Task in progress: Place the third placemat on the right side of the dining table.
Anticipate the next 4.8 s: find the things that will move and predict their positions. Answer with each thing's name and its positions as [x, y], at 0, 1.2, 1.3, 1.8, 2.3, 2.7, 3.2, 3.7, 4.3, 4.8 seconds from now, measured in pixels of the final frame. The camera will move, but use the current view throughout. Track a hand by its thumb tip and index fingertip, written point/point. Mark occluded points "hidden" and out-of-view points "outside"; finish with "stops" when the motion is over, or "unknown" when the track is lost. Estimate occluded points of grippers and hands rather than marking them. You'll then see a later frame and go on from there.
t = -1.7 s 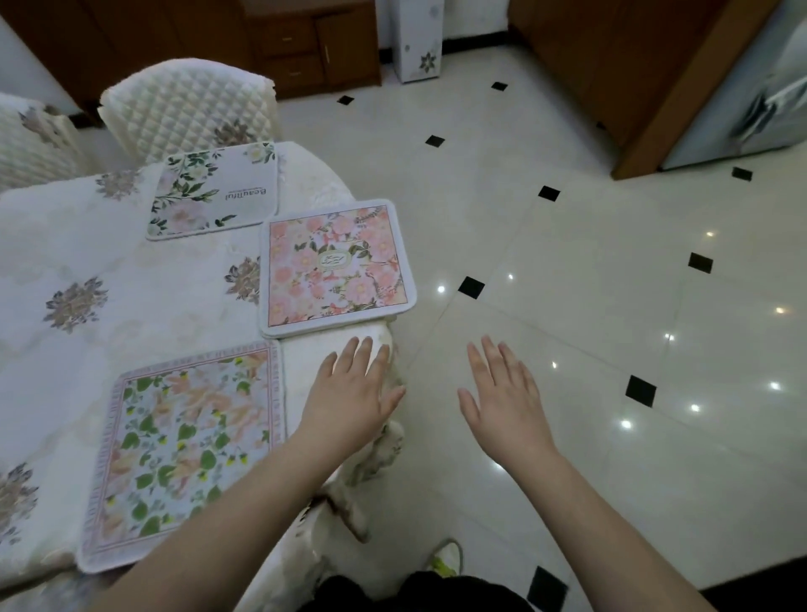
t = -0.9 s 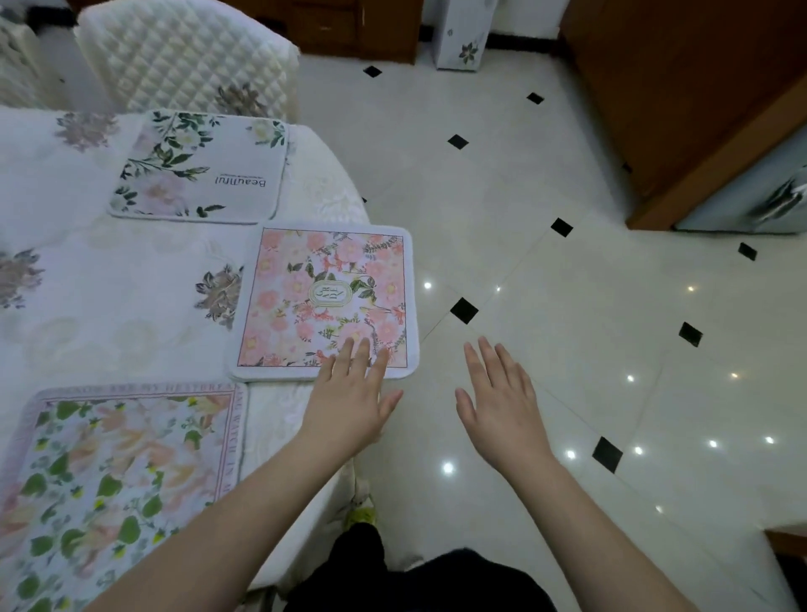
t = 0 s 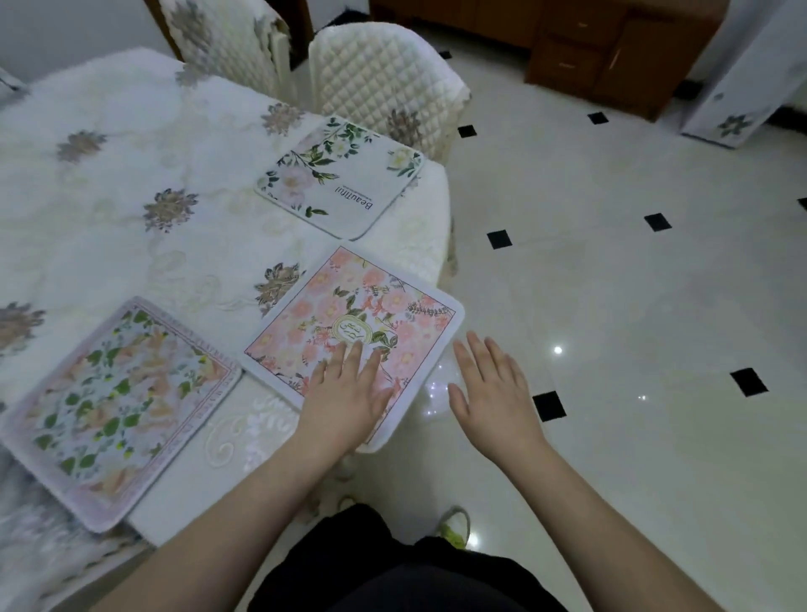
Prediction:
pink floral placemat: [353, 336] [353, 336] [353, 336] [356, 336] [365, 334] [329, 359] [294, 513] outside outside outside
left hand: [389, 385]/[374, 344] [348, 372]/[311, 377] [347, 369]/[312, 385] [344, 383]/[299, 379] [316, 397]/[287, 397] [287, 449]/[256, 446] outside outside outside outside
right hand: [458, 388]/[464, 347] [384, 315]/[365, 287] [387, 315]/[365, 286] [395, 310]/[380, 269] [399, 275]/[389, 274] [349, 284]/[335, 283] [299, 383]/[295, 398] outside outside outside

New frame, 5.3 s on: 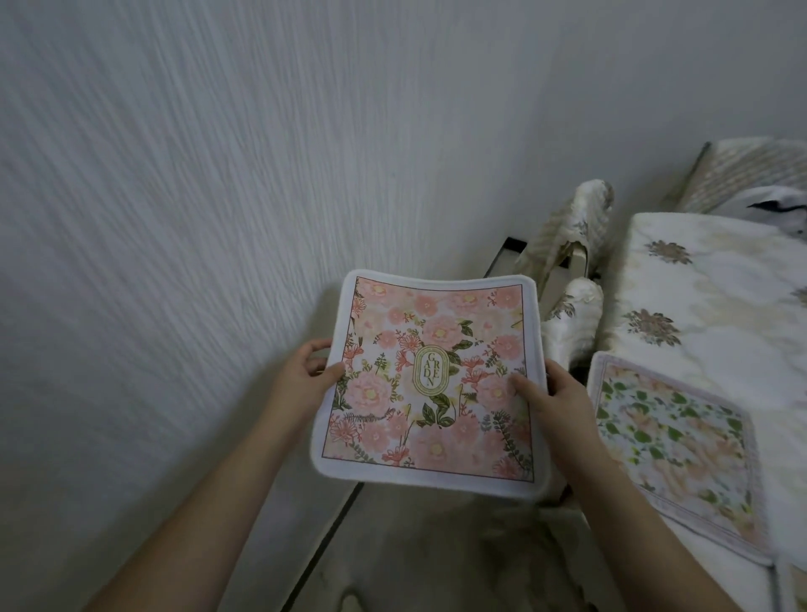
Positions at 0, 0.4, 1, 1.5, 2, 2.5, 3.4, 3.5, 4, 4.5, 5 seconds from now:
pink floral placemat: [431, 376] [454, 330] [519, 270] [592, 268] [641, 289] [658, 284] [669, 265] [670, 265] [678, 265] [685, 270] [683, 281]
left hand: [344, 364]/[338, 345] [387, 309]/[386, 299] [468, 236]/[467, 235] [556, 230]/[554, 230] [616, 246]/[615, 246] [646, 241]/[646, 241] [677, 228]/[681, 230] [673, 229]/[681, 231] [679, 231]/[688, 232] [687, 239]/[701, 243] [680, 250]/[697, 253]
right hand: [515, 372]/[519, 354] [529, 336]/[533, 324] [588, 283]/[593, 275] [656, 290]/[662, 289] [700, 319]/[708, 319] [705, 320]/[716, 313] [690, 297]/[706, 304] [695, 294]/[711, 299] [692, 290]/[704, 296] [687, 295]/[703, 299] [681, 303]/[695, 311]

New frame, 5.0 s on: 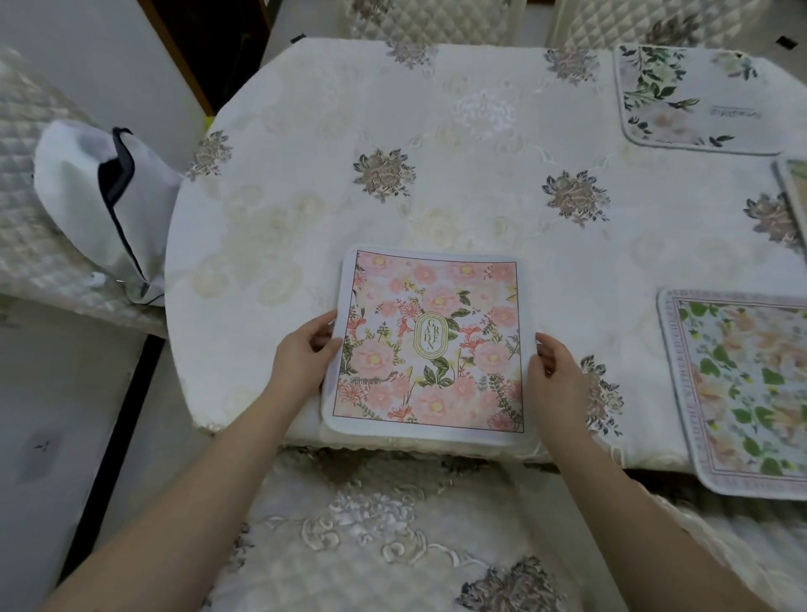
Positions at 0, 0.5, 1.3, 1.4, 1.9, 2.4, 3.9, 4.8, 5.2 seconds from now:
pink floral placemat: [431, 341] [451, 344] stops
left hand: [337, 340]/[337, 311] [362, 343]/[357, 312] [408, 370]/[398, 329] [386, 364]/[373, 324] [437, 287]/[435, 263] [396, 310]/[383, 275] [404, 391]/[383, 350] [384, 385]/[368, 338] [467, 406]/[452, 340]
right hand: [539, 358]/[536, 336] [560, 363]/[560, 342] [466, 358]/[479, 322] [498, 351]/[516, 318] [457, 284]/[459, 261] [515, 297]/[524, 270] [516, 407]/[514, 376] [502, 401]/[513, 361] [556, 430]/[563, 379]

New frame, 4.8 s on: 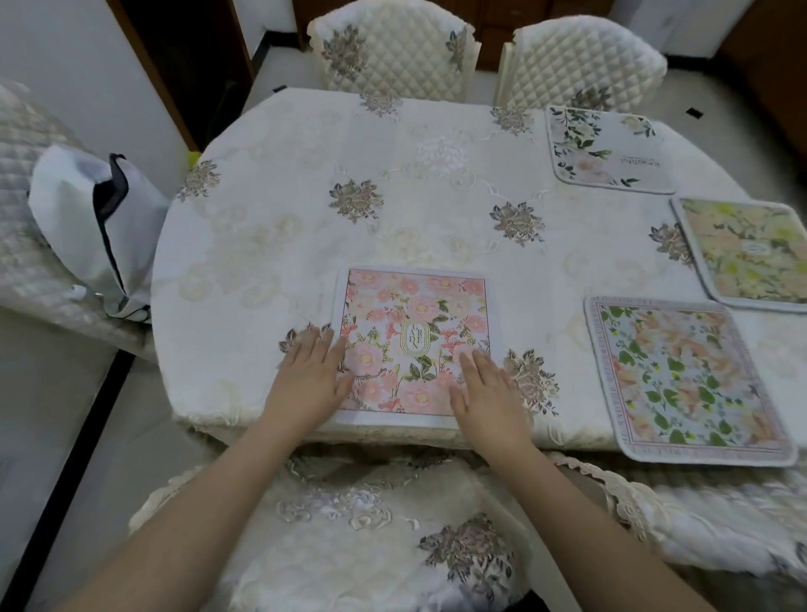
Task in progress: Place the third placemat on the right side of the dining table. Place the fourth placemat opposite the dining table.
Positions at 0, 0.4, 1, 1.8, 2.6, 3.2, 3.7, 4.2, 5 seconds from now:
left hand: [353, 366]/[341, 332] [421, 370]/[411, 325] [676, 414]/[638, 355] [775, 404]/[729, 349] outside outside outside outside outside/[789, 279]
right hand: [455, 379]/[464, 348] [494, 392]/[502, 358] [751, 426]/[725, 379] outside outside outside outside outside outside

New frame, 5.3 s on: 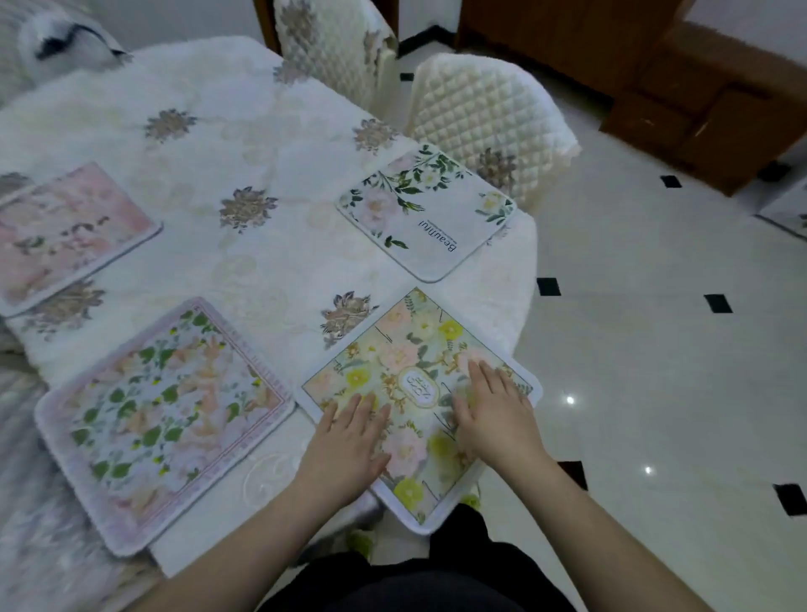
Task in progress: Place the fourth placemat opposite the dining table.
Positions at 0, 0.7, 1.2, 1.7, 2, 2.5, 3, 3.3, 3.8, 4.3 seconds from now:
yellow-green floral placemat: [416, 394] [416, 394] [422, 391] [450, 421] [507, 458] [719, 450] outside outside [797, 235] [775, 162]
left hand: [390, 446]/[384, 403] [426, 436]/[386, 401] [398, 449]/[354, 424] [385, 507]/[360, 451] [422, 530]/[389, 478] [627, 482]/[630, 439] outside outside [701, 235]/[719, 199] [701, 153]/[721, 123]
right hand: [457, 388]/[473, 354] [448, 380]/[444, 333] [457, 376]/[459, 328] [522, 368]/[500, 345] [590, 417]/[577, 380] [800, 427]/outside outside outside outside outside

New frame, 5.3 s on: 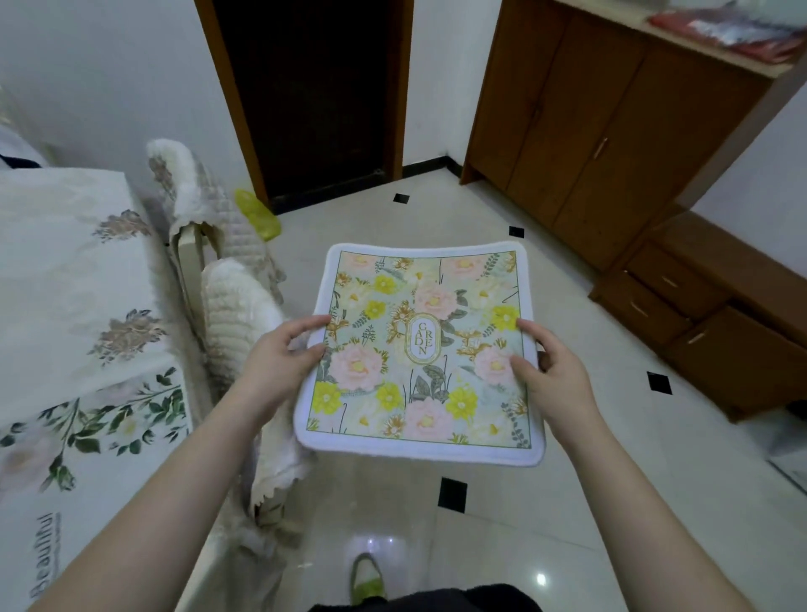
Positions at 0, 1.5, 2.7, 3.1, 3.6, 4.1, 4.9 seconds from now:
yellow-green floral placemat: [422, 346] [373, 165] [258, 105] [209, 103] [142, 101] [99, 103] [51, 129]
left hand: [323, 347]/[333, 319] [312, 177]/[311, 158] [215, 119]/[208, 102] [169, 116]/[159, 98] [97, 119]/[85, 105] [60, 123]/[47, 109] [37, 152]/[29, 142]
right hand: [513, 357]/[516, 322] [424, 161]/[418, 137] [297, 99]/[285, 85] [243, 94]/[229, 83] [178, 86]/[162, 77] [128, 88]/[110, 81] [59, 111]/[38, 110]

